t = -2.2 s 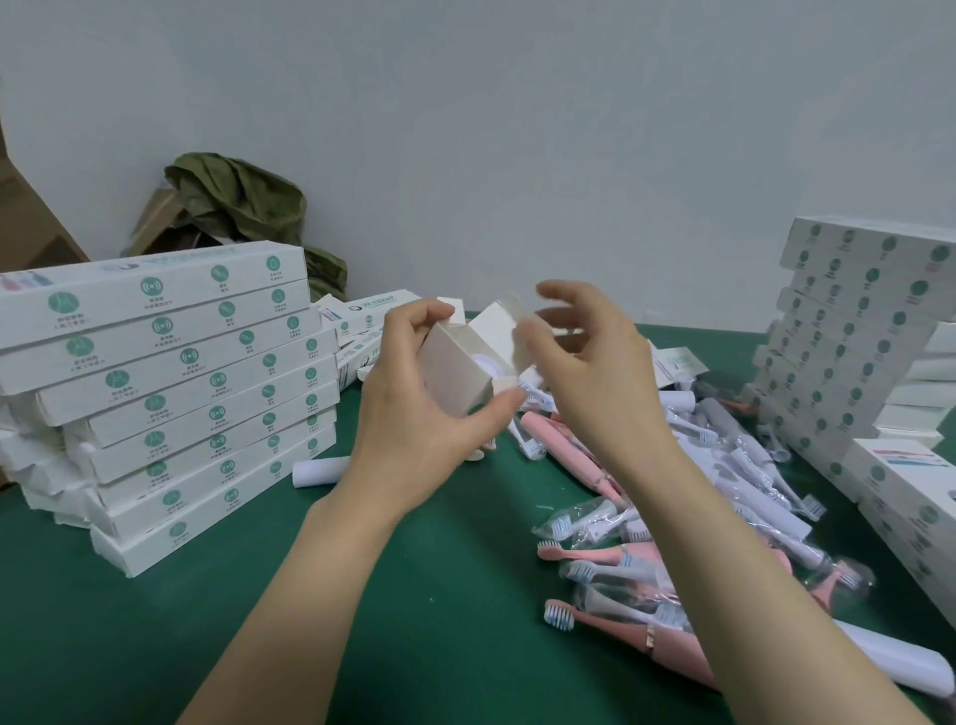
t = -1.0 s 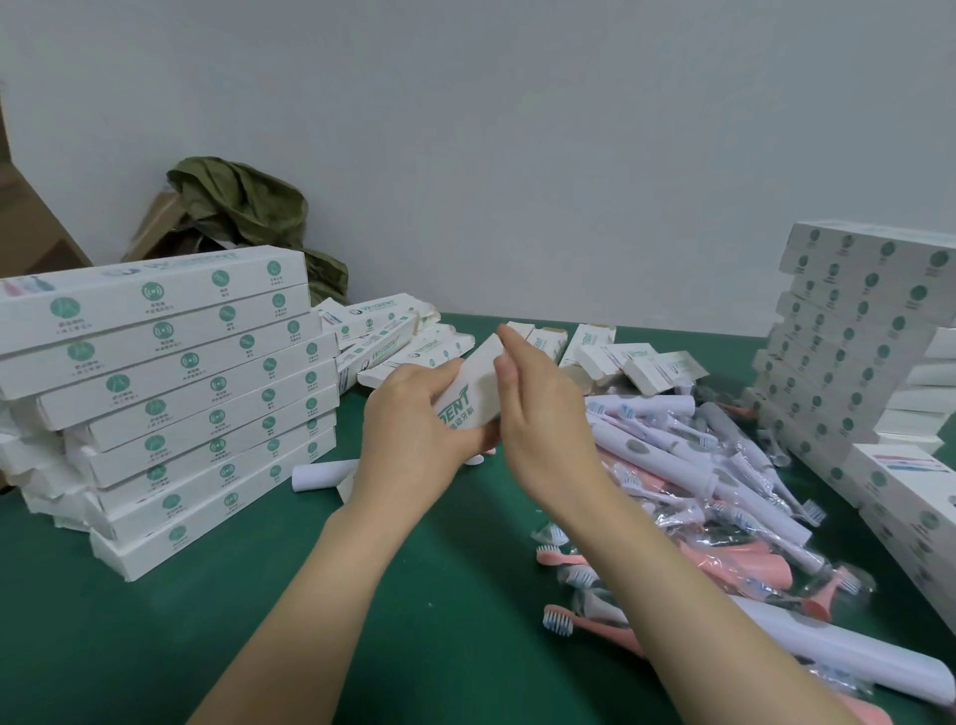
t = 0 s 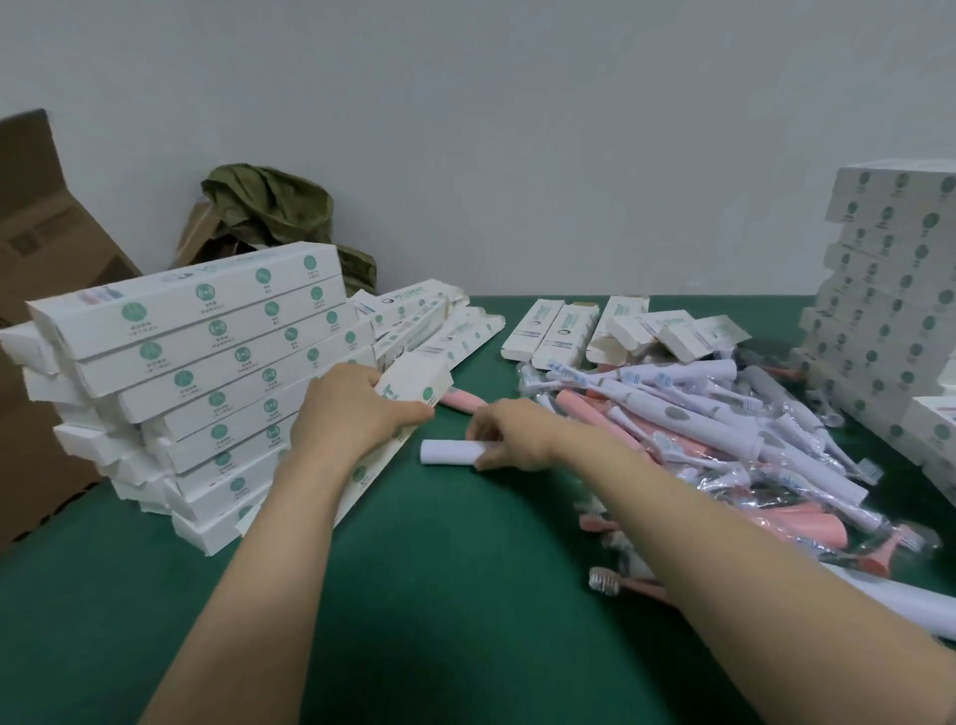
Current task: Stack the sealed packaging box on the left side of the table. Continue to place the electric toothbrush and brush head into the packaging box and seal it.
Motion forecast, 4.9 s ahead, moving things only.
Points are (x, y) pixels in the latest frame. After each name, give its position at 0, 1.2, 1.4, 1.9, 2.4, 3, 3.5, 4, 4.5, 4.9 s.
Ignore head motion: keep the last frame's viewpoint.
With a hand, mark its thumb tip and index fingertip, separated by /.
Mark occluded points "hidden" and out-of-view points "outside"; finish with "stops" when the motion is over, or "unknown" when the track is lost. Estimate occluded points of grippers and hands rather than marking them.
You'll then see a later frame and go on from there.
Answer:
white Wisdent toothbrush box: (366, 441) (371, 468) stops
white Wisdent toothbrush box: (645, 329) (658, 324) (632, 311) (546, 279) (536, 286) (551, 293) (537, 315) (506, 318) (450, 307) (524, 321)
white electric toothbrush: (475, 453) (592, 442) stops
left hand: (432, 401)/(396, 407) (651, 355)/(625, 319) (654, 317)/(612, 296) (499, 302)/(498, 242) (568, 270)/(544, 209) (604, 329)/(541, 226) (594, 342)/(541, 283) (540, 323)/(511, 274) (365, 260)/(379, 261) (579, 368)/(512, 271)
right hand: (474, 461)/(467, 440) (620, 398)/(631, 406) (643, 398)/(645, 406) (601, 321)/(607, 278) (516, 345)/(518, 292) (596, 237)/(556, 219) (572, 264)/(536, 241) (500, 291)/(495, 235) (554, 338)/(530, 366) (558, 319)/(577, 275)

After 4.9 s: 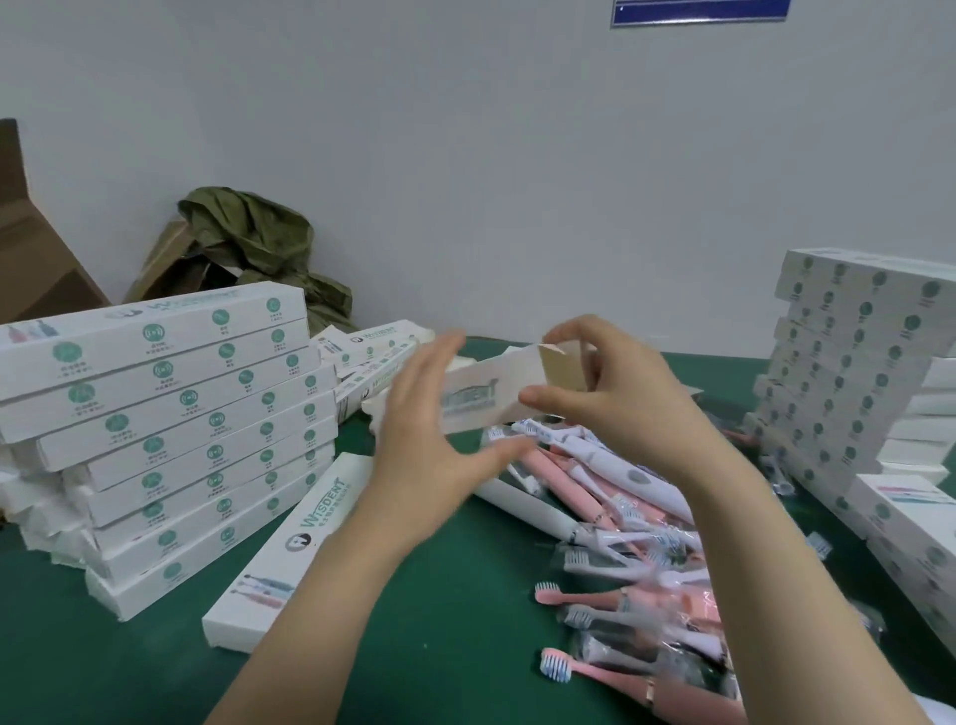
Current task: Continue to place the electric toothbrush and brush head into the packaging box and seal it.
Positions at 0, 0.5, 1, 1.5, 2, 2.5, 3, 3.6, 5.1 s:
white Wisdent toothbrush box: (478, 392) (487, 410) (465, 429) (393, 424) (408, 424) (481, 388) (364, 453) (370, 498) (476, 469)
white electric toothbrush: (541, 516) (541, 516) (541, 516) (526, 510) (556, 371) (640, 284) (538, 335) hidden hidden
wrapped white brush head: hidden hidden hidden hidden hidden hidden hidden (522, 442) (533, 378)
left hand: (534, 435)/(473, 331) (477, 362)/(506, 352) (498, 424)/(492, 348) (430, 376)/(392, 333) (449, 386)/(411, 340) (513, 385)/(481, 336) (494, 389)/(474, 327) (477, 450)/(459, 377) (541, 430)/(521, 369)
right hand: (516, 383)/(538, 340) (539, 353)/(517, 334) (518, 372)/(505, 351) (506, 477)/(519, 467) (549, 346)/(554, 355) (666, 266)/(693, 249) (549, 313)/(597, 266) (539, 448)/(531, 450) (540, 365)/(554, 335)

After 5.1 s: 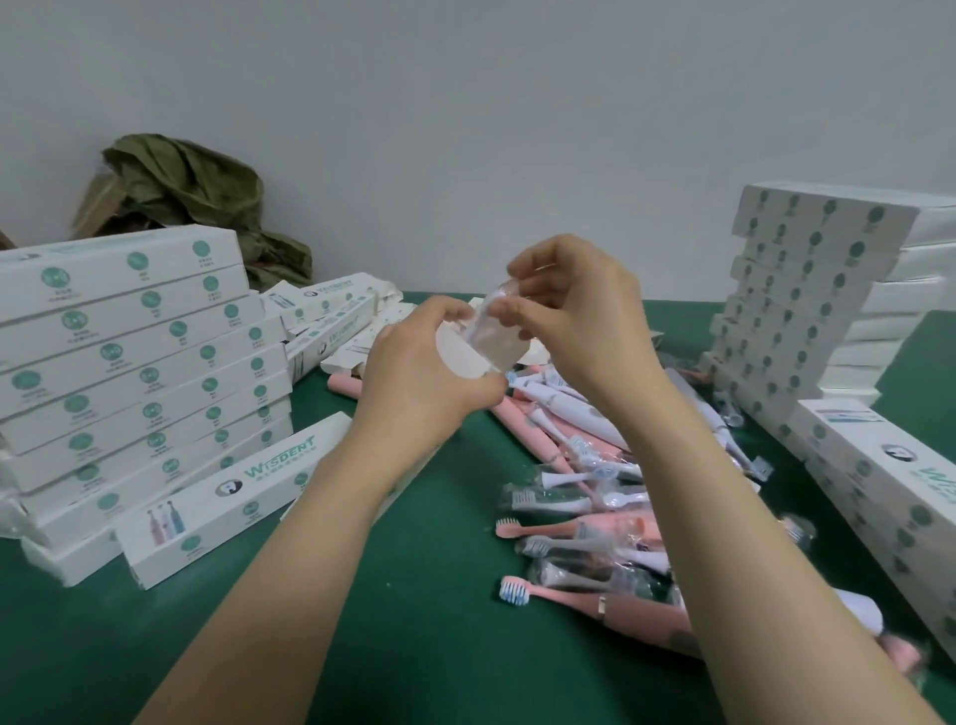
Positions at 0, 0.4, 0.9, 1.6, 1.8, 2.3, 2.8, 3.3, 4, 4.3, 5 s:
white Wisdent toothbrush box: (433, 411) (424, 403) (351, 482) (353, 468) (348, 463) (339, 452) (336, 455) (415, 401) (412, 406) (405, 416) (360, 391)
wrapped white brush head: (487, 315) (458, 328) hidden hidden hidden hidden hidden hidden hidden hidden hidden
wrapped white brush head: (553, 502) (553, 502) (535, 505) (466, 338) (453, 337) (428, 336) hidden hidden hidden hidden hidden
left hand: (498, 370)/(476, 308) (485, 371)/(470, 310) (471, 417)/(443, 353) (486, 409)/(444, 325) (488, 403)/(437, 317) (494, 389)/(429, 292) (497, 399)/(450, 309) (519, 445)/(442, 286) (490, 402)/(422, 324) (472, 404)/(436, 393) (442, 380)/(409, 381)
right hand: (494, 302)/(507, 269) (461, 333)/(432, 319) (508, 523)/(529, 501) (519, 287)/(518, 299) (498, 299)/(478, 296) (451, 316)/(452, 323) (443, 354)/(421, 349) (503, 334)/(473, 343) (466, 356)/(442, 316) (474, 353)/(459, 330) (504, 354)/(480, 351)

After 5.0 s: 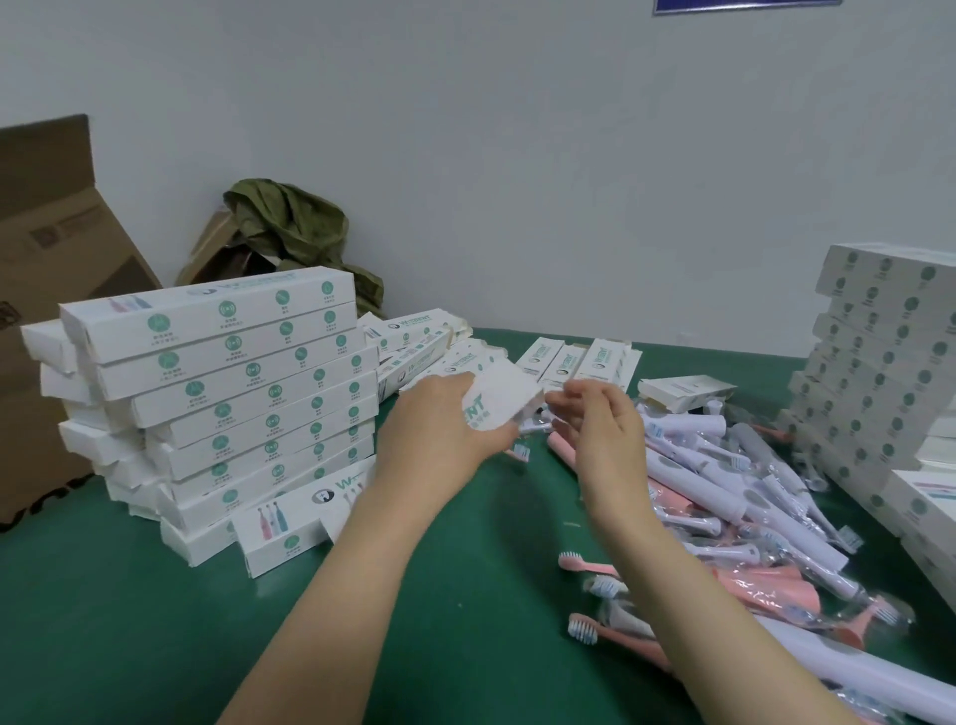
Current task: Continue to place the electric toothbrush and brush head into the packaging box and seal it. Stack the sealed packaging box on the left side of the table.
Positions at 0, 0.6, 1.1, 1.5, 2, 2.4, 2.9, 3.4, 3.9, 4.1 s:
white Wisdent toothbrush box: (456, 419) (325, 470) (320, 485) stops
white Wisdent toothbrush box: (600, 363) (600, 363) (607, 357) (591, 339) (536, 322) (564, 313) (564, 320) (527, 351) (502, 367) (499, 367)
left hand: (523, 415)/(490, 413) (402, 460)/(381, 444) (591, 375)/(570, 366) (587, 365)/(561, 348) (505, 360)/(478, 303) (585, 374)/(574, 280) (570, 369)/(570, 295) (568, 393)/(535, 320) (554, 400)/(516, 345) (548, 397)/(516, 341)
right hand: (580, 394)/(558, 390) (549, 497)/(549, 512) (594, 452)/(622, 441) (608, 452)/(629, 428) (560, 403)/(590, 335) (515, 367)/(505, 336) (506, 393)/(497, 359) (529, 320)/(495, 336) (519, 346)/(497, 305) (510, 350)/(490, 305)

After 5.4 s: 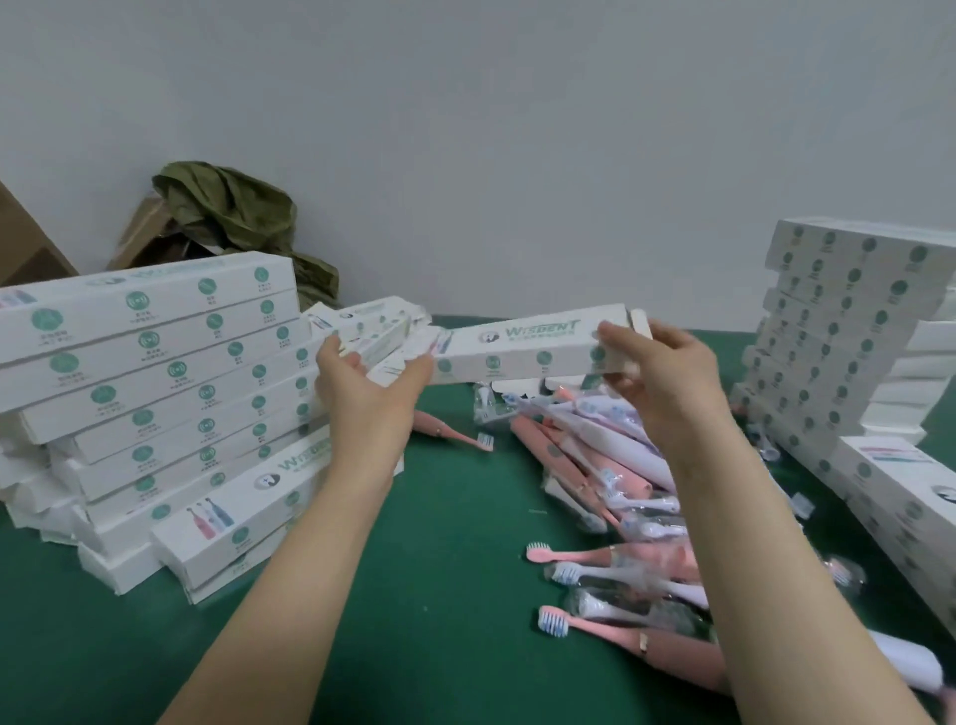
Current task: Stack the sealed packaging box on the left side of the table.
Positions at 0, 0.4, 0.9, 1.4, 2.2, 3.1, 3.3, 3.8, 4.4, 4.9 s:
white Wisdent toothbrush box: (511, 347) (489, 397) (486, 395) (473, 405) (478, 397) (412, 477) (387, 490) (366, 492) (420, 443) (419, 439)
white electric toothbrush: (612, 445) (612, 445) (612, 445) (612, 445) (612, 445) (606, 447) (621, 401) (591, 321) hidden hidden
left hand: (425, 349)/(354, 324) (517, 392)/(489, 307) (500, 391)/(511, 338) (469, 327)/(487, 333) (532, 384)/(510, 319) (506, 454)/(496, 395) (503, 462)/(491, 409) (469, 449)/(453, 399) (496, 423)/(472, 349) (496, 418)/(466, 346)
right hand: (596, 326)/(613, 322) (548, 302)/(525, 299) (538, 287)/(509, 333) (538, 328)/(509, 355) (548, 339)/(534, 353) (631, 461)/(640, 476) (631, 383)/(637, 375) (652, 263)/(685, 243) (489, 388)/(481, 399) (608, 414)/(609, 418)

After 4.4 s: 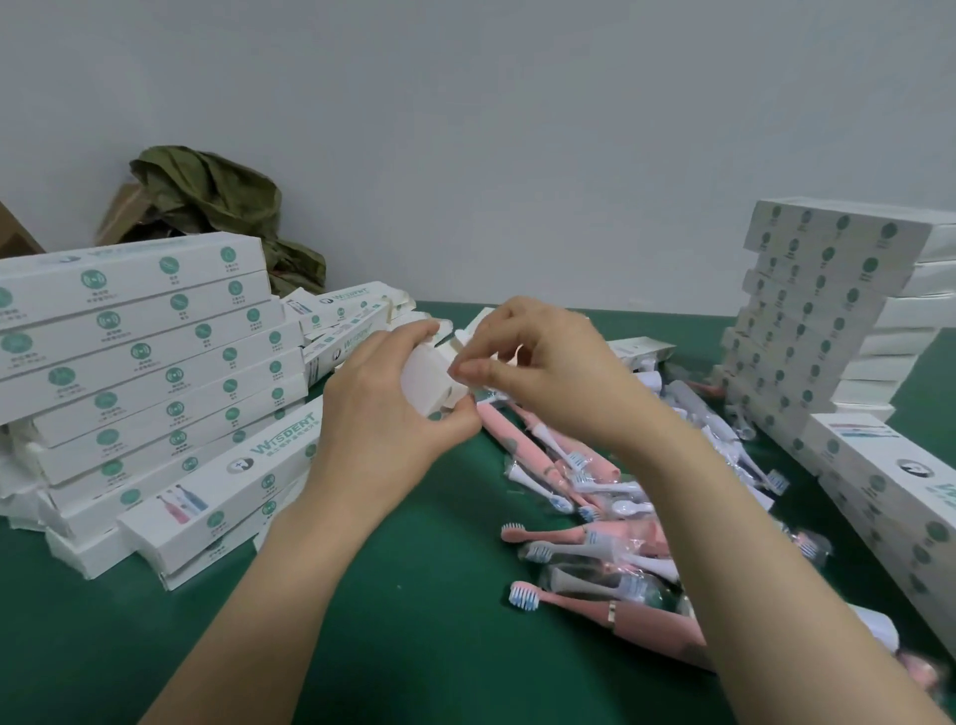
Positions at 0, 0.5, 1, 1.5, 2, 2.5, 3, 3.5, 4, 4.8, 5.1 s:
white Wisdent toothbrush box: (388, 419) (389, 415) (384, 406) (367, 396) (371, 416) (375, 426) (379, 429) (374, 438) (389, 428) stops
wrapped white brush head: hidden hidden hidden (487, 398) (482, 395) (486, 297) (475, 325) (462, 342) (454, 338) hidden hidden
wrapped white brush head: (538, 487) (538, 487) (538, 487) (538, 487) (538, 487) (538, 487) (538, 487) (538, 487) (538, 487) (530, 507) (521, 455)
left hand: (465, 398)/(441, 324) (466, 393)/(435, 321) (452, 386)/(422, 312) (442, 357)/(405, 292) (433, 375)/(404, 308) (459, 401)/(434, 335) (466, 406)/(438, 332) (468, 425)/(445, 344) (466, 405)/(434, 331) stops
right hand: (456, 362)/(448, 373) (586, 393)/(588, 396) (556, 355)/(540, 359) (491, 387)/(482, 397) (497, 394)/(488, 395) (461, 326)/(456, 310) (454, 350)/(469, 328) (451, 367)/(444, 372) (462, 340)/(453, 321) (504, 510)/(506, 493) (511, 433)/(515, 446)

